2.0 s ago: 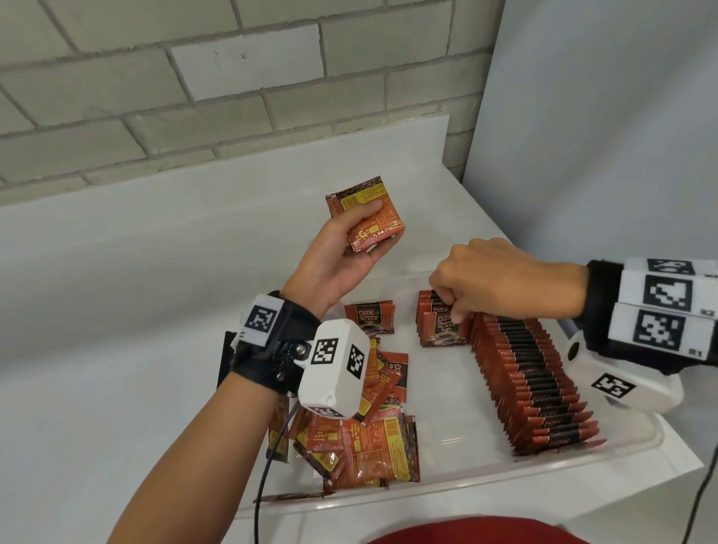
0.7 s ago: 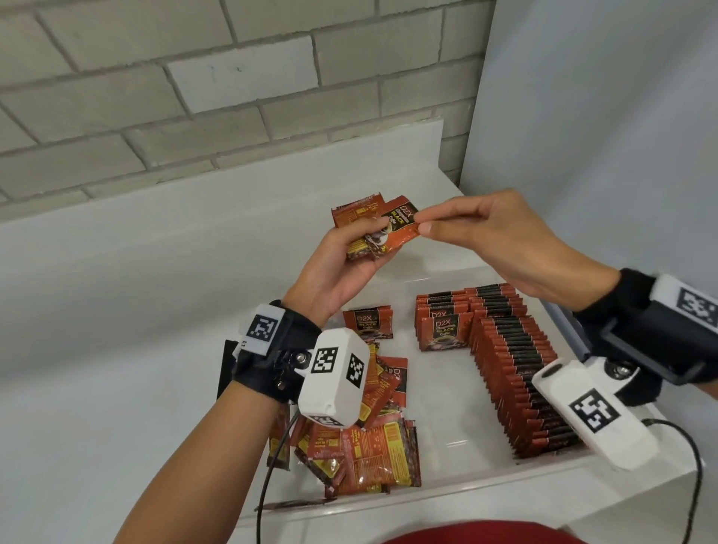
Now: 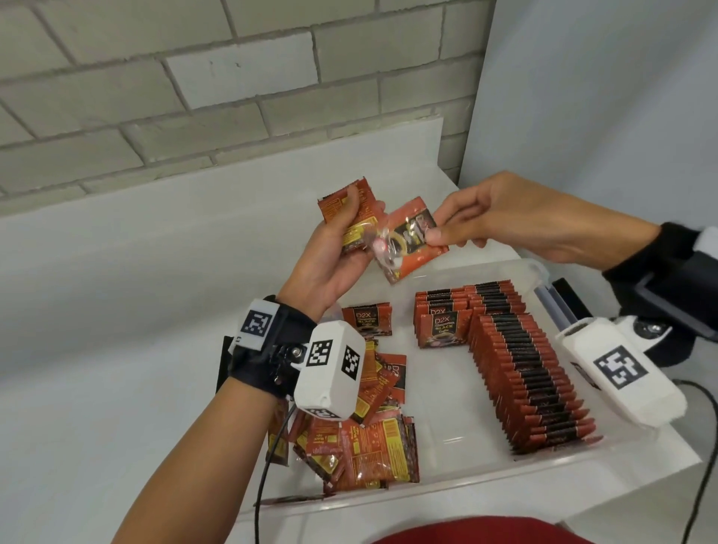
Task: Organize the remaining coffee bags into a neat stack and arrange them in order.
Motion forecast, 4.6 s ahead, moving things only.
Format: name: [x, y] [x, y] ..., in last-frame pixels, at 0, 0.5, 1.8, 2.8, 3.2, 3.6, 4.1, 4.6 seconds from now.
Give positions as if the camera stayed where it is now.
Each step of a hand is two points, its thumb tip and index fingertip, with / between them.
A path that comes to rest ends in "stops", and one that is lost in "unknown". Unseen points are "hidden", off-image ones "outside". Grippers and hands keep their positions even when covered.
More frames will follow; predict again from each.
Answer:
small stack of red coffee bags: [348, 212] [356, 216] [365, 221] [377, 237] [371, 222] [355, 208] [352, 208] [362, 217]
red coffee bag: [405, 239] [448, 385] [443, 333] [444, 332] [444, 332] [444, 332] [444, 332] hidden
red coffee bag: hidden hidden hidden [396, 200] [400, 235] [396, 215] [398, 211] [444, 384]
left hand: [359, 192]/[382, 203] [357, 195]/[373, 200] [380, 217]/[379, 210] [350, 182]/[405, 210] [393, 217]/[403, 211] [378, 204]/[394, 196] [379, 201]/[392, 194] [368, 197]/[387, 193]
right hand: [426, 236]/[426, 236] [451, 375]/[457, 368] [445, 319]/[448, 309] [413, 213]/[418, 205] [419, 212]/[402, 205] [391, 238]/[394, 236] [416, 217]/[421, 217] [449, 378]/[450, 374]

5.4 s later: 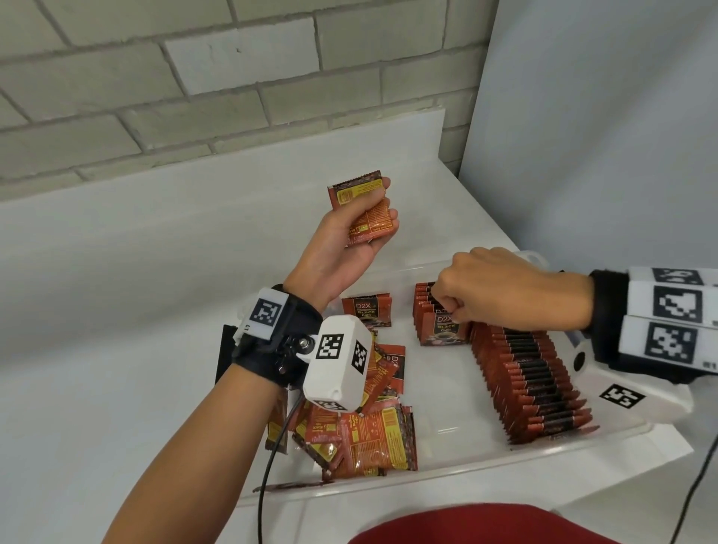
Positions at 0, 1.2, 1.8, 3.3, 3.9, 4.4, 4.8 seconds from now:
red coffee bag: hidden [380, 175] [413, 184] [444, 341] [441, 331] hidden hidden
large bunch of red coffee bags: hidden hidden [365, 362] [365, 362] [365, 362] [358, 357] [336, 371]
left hand: [381, 195]/[390, 184] [362, 170]/[387, 181] [402, 223]/[406, 218] [422, 333]/[444, 330] [375, 289]/[413, 278] [338, 349]/[362, 354] [325, 364]/[340, 373]
right hand: [450, 305]/[454, 306] [419, 181]/[406, 175] [443, 182]/[439, 169] [448, 351]/[446, 339] [443, 357]/[452, 350] [384, 341]/[388, 333] [350, 364]/[369, 344]

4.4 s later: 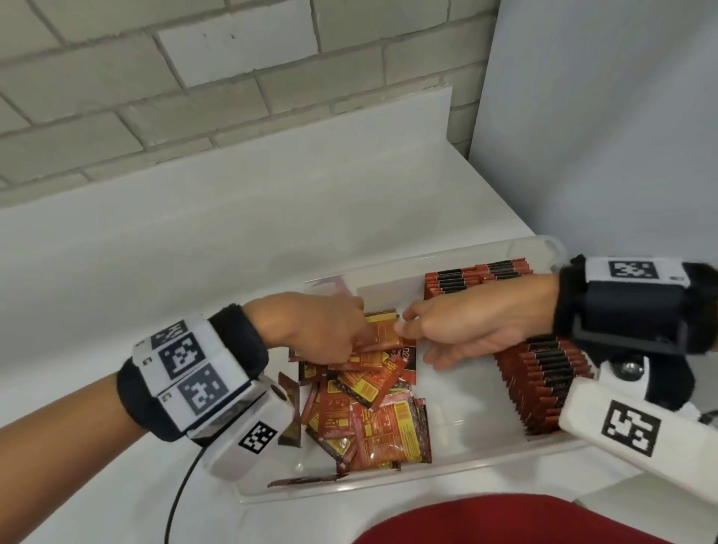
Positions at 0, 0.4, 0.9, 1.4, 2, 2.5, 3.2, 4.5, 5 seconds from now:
large bunch of red coffee bags: [365, 357] [343, 371] [326, 377] [333, 372] [306, 257] [385, 117] [382, 158] [373, 171] [398, 153]
left hand: [347, 343]/[372, 347] [334, 358]/[350, 367] [311, 377]/[340, 329] [328, 385]/[321, 361] [330, 213]/[352, 207] [312, 106]/[331, 141] [377, 164]/[391, 133] [366, 176]/[384, 164] [400, 183]/[388, 136]
right hand: [394, 334]/[398, 324] [360, 358]/[379, 336] [345, 389]/[342, 371] [364, 373]/[348, 348] [343, 267]/[325, 226] [408, 137]/[416, 112] [385, 181]/[405, 103] [373, 222]/[393, 184] [432, 136]/[442, 149]

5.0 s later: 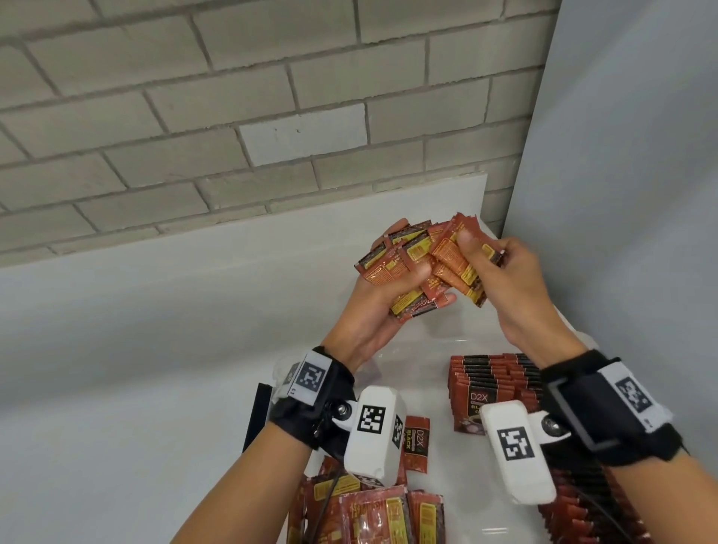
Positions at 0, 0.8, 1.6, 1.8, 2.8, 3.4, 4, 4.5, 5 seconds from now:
large bunch of red coffee bags: [429, 265] [421, 263] [416, 269] [420, 259] [444, 260] [404, 278] [424, 266] [445, 256] [419, 286]
left hand: [431, 269]/[423, 226] [401, 251]/[415, 240] [386, 245]/[392, 227] [390, 253]/[396, 235] [405, 262]/[408, 246] [370, 247]/[374, 239] [389, 258]/[376, 223] [402, 233]/[405, 221] [449, 262]/[471, 260]
right hand: [464, 230]/[473, 239] [449, 240]/[443, 236] [440, 259]/[432, 250] [453, 247]/[443, 246] [466, 236]/[457, 232] [419, 275]/[402, 282] [441, 253]/[425, 257] [462, 234]/[448, 226] [423, 253]/[413, 217]

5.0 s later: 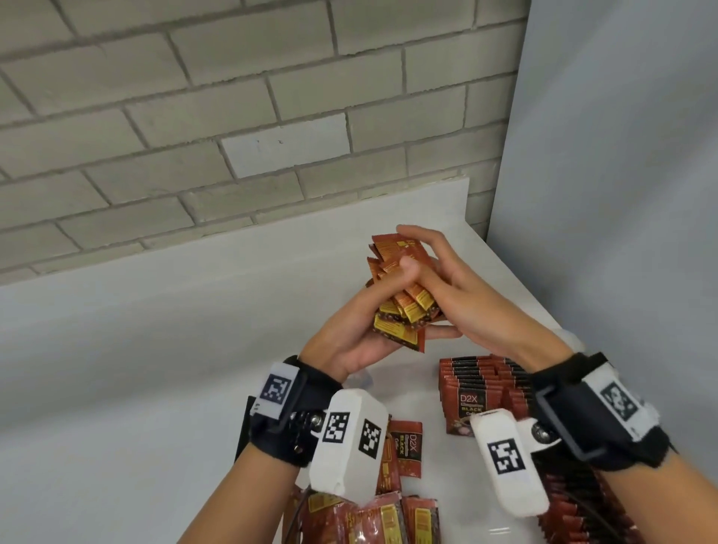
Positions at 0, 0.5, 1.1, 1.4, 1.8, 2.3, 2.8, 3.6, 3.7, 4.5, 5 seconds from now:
large bunch of red coffee bags: [403, 292] [401, 308] [404, 293] [409, 287] [403, 293] [404, 292] [416, 297] [394, 285] [394, 285] [382, 287] [365, 278]
left hand: [429, 268]/[452, 264] [425, 299]/[444, 287] [391, 242]/[439, 266] [423, 285]/[440, 279] [411, 260]/[432, 264] [403, 250]/[429, 262] [417, 274]/[446, 299] [402, 282]/[420, 265] [403, 282]/[417, 264] [385, 255]/[399, 252] [388, 266]/[384, 241]
right hand: [404, 259]/[394, 224] [408, 257]/[380, 237] [379, 339]/[382, 252] [379, 321]/[381, 250] [375, 338]/[379, 241] [375, 329]/[386, 230] [386, 329]/[380, 269] [421, 264]/[415, 240] [415, 267]/[411, 249] [435, 270]/[442, 271] [426, 270]/[423, 261]

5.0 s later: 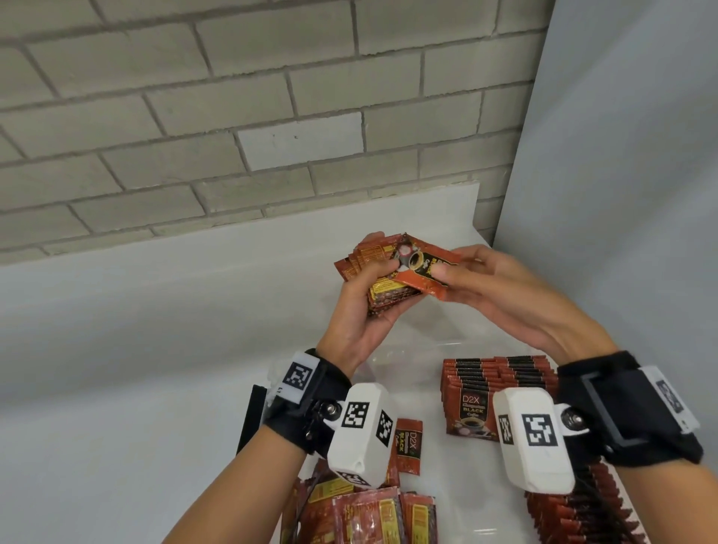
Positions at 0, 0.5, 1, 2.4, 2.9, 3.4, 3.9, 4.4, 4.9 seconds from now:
large bunch of red coffee bags: [375, 275] [368, 271] [379, 273] [398, 277] [411, 284] [411, 290] [394, 281] stops
red coffee bag: [425, 266] [419, 262] [458, 433] [474, 422] [475, 423] [475, 423] [475, 423] [475, 423] hidden
red coffee bag: hidden hidden hidden hidden [426, 280] [431, 275] [449, 277] [451, 282] [471, 469]
left hand: [399, 263]/[395, 240] [389, 257]/[394, 244] [380, 241]/[393, 241] [407, 265]/[415, 252] [417, 265]/[441, 263] [412, 257]/[436, 261] [420, 274]/[416, 245] [423, 280]/[417, 245] [413, 263]/[411, 250]
right hand: [437, 269]/[434, 261] [438, 279]/[439, 281] [467, 424]/[473, 418] [470, 400]/[486, 375] [437, 281]/[442, 263] [470, 277]/[474, 268] [477, 265]/[466, 276] [466, 302]/[460, 304] [479, 464]/[490, 457]

